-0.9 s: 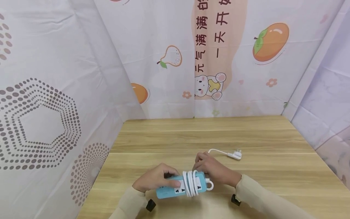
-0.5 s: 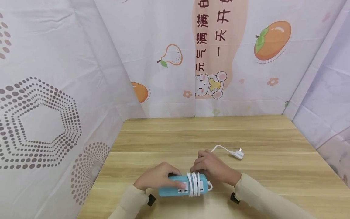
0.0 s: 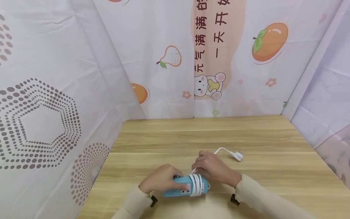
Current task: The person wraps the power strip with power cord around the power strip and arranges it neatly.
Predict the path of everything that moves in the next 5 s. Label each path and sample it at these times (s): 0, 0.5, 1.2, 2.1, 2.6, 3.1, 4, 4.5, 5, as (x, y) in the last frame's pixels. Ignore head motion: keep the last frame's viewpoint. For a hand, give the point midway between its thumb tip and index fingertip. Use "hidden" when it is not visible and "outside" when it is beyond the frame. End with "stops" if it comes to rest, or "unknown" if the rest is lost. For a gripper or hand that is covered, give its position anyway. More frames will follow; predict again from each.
blue power strip with white cord: (186, 186) (187, 185) (186, 170) (182, 160) (178, 159) (179, 159) (177, 164) (182, 173) (185, 185)
left hand: (182, 189) (184, 189) (182, 176) (179, 167) (175, 161) (175, 159) (173, 163) (177, 173) (182, 187)
right hand: (192, 174) (193, 173) (191, 162) (192, 165) (192, 171) (191, 168) (190, 171) (196, 169) (189, 173)

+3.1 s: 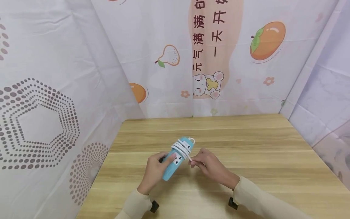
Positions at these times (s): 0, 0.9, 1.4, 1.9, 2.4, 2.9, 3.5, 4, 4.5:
blue power strip with white cord: (177, 158) (176, 163) (180, 172) (183, 184) (184, 188) (186, 185) (186, 179) (186, 174) (185, 173)
left hand: (174, 158) (172, 162) (176, 172) (181, 186) (180, 191) (182, 188) (183, 180) (180, 174) (178, 169)
right hand: (189, 167) (188, 169) (195, 168) (188, 172) (189, 176) (190, 172) (191, 169) (191, 165) (190, 164)

